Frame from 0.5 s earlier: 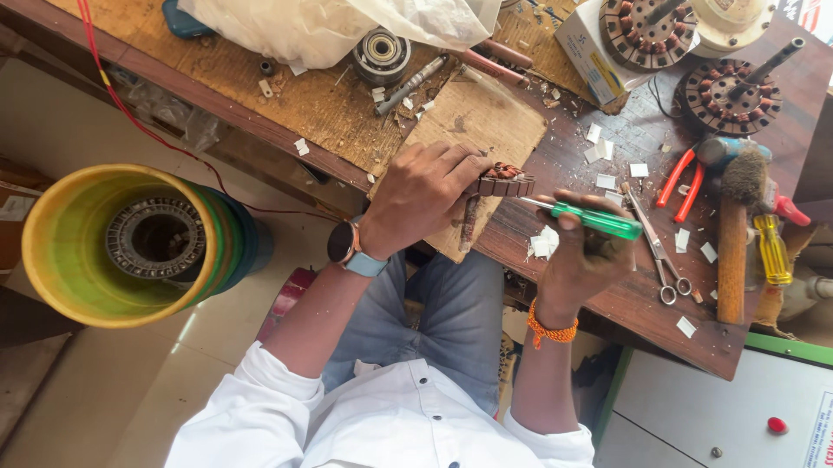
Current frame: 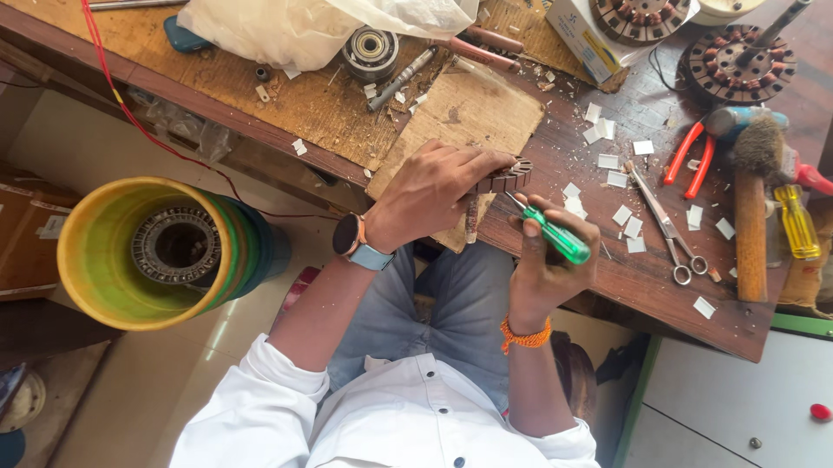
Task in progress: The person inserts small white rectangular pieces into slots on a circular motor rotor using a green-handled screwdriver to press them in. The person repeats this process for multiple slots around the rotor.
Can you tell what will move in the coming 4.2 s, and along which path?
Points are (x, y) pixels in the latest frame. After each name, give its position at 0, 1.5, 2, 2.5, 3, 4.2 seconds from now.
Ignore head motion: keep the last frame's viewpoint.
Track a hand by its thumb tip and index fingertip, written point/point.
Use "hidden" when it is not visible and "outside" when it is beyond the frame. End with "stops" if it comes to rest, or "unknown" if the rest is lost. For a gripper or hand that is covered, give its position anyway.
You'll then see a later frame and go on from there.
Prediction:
circular motor rotor with shaft and copper windings: (500, 177) (475, 175) (491, 179) (495, 180) (488, 176) (481, 176)
green-handled screwdriver: (552, 231) (563, 218) (563, 219) (545, 232) (680, 214) (694, 217)
left hand: (470, 188)/(511, 156) (462, 196)/(493, 162) (469, 196)/(507, 164) (479, 200)/(506, 167) (477, 197)/(498, 151) (428, 192)/(420, 161)
right hand: (529, 218)/(551, 213) (560, 217)/(558, 202) (540, 211)/(559, 198) (525, 220)/(544, 219) (650, 217)/(665, 217) (611, 235)/(619, 209)

